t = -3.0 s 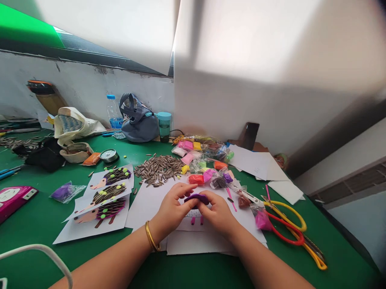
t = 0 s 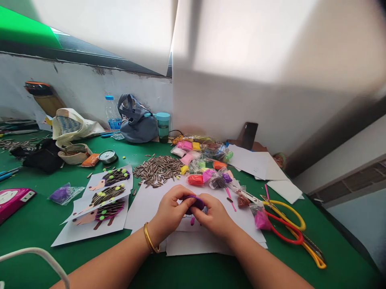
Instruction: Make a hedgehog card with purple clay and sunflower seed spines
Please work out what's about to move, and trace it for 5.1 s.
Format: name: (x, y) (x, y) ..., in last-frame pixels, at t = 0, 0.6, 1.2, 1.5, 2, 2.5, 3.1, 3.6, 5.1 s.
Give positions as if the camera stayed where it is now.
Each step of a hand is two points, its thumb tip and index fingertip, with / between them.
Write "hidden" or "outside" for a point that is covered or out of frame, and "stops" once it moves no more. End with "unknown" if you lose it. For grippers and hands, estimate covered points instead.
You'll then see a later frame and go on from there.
left hand: (194, 198)/(196, 200) (195, 201)/(195, 196) (195, 199)/(197, 199) (194, 195)/(195, 196) (193, 193)/(194, 190) (192, 196)/(199, 192) (193, 191)/(193, 194) stops
right hand: (193, 207)/(190, 208) (193, 207)/(191, 209) (194, 206)/(190, 205) (195, 202)/(192, 202) (199, 196)/(194, 196) (201, 195)/(195, 191) (199, 201)/(191, 192) (201, 200)/(194, 187) (202, 204)/(193, 187)

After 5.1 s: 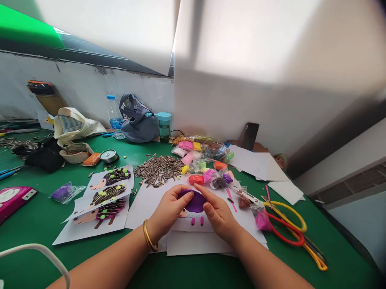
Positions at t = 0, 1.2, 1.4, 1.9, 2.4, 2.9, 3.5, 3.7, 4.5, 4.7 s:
left hand: (193, 193)/(194, 192) (199, 200)/(195, 197) (201, 201)/(199, 195) (197, 194)/(199, 195) (202, 204)/(202, 202) (197, 197)/(197, 194) (195, 193)/(195, 190) (194, 192)/(194, 192) (193, 195)/(195, 188) (194, 198)/(197, 193)
right hand: (203, 204)/(194, 187) (199, 203)/(194, 187) (200, 202)/(193, 186) (200, 205)/(191, 189) (200, 208)/(188, 194) (200, 205)/(191, 189) (202, 195)/(199, 196) (202, 195)/(198, 193) (200, 196)/(197, 195) (198, 200)/(195, 199)

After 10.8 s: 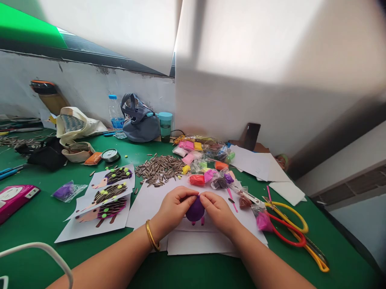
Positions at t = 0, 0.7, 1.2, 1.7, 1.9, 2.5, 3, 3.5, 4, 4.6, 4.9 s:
right hand: (199, 198)/(196, 204) (197, 206)/(194, 204) (197, 203)/(196, 204) (198, 203)/(197, 203) (197, 205)/(195, 205) (198, 203)/(196, 204) (195, 207)/(194, 207) (199, 205)/(196, 205) stops

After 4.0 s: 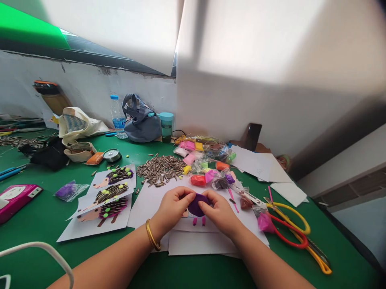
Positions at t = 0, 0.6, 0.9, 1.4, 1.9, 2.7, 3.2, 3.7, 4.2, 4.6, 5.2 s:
flattened purple clay piece: (197, 205) (197, 209) (197, 206) (197, 199) (200, 199) (198, 197) (199, 203) (198, 201) (196, 203) stops
left hand: (196, 195)/(197, 196) (198, 199)/(197, 200) (198, 197)/(196, 198) (199, 198)/(196, 193) (193, 191)/(195, 187) (200, 202)/(197, 188) (203, 210)/(201, 193) (196, 196)/(194, 195) (195, 192)/(201, 193) (199, 201)/(204, 195) (200, 200)/(205, 195)
right hand: (199, 204)/(198, 204) (198, 206)/(195, 206) (198, 204)/(197, 206) (199, 200)/(197, 199) (204, 193)/(200, 193) (202, 196)/(200, 192) (203, 195)/(197, 198) (195, 214)/(195, 187) (193, 216)/(193, 188) (193, 217)/(193, 191) (195, 218)/(192, 192)

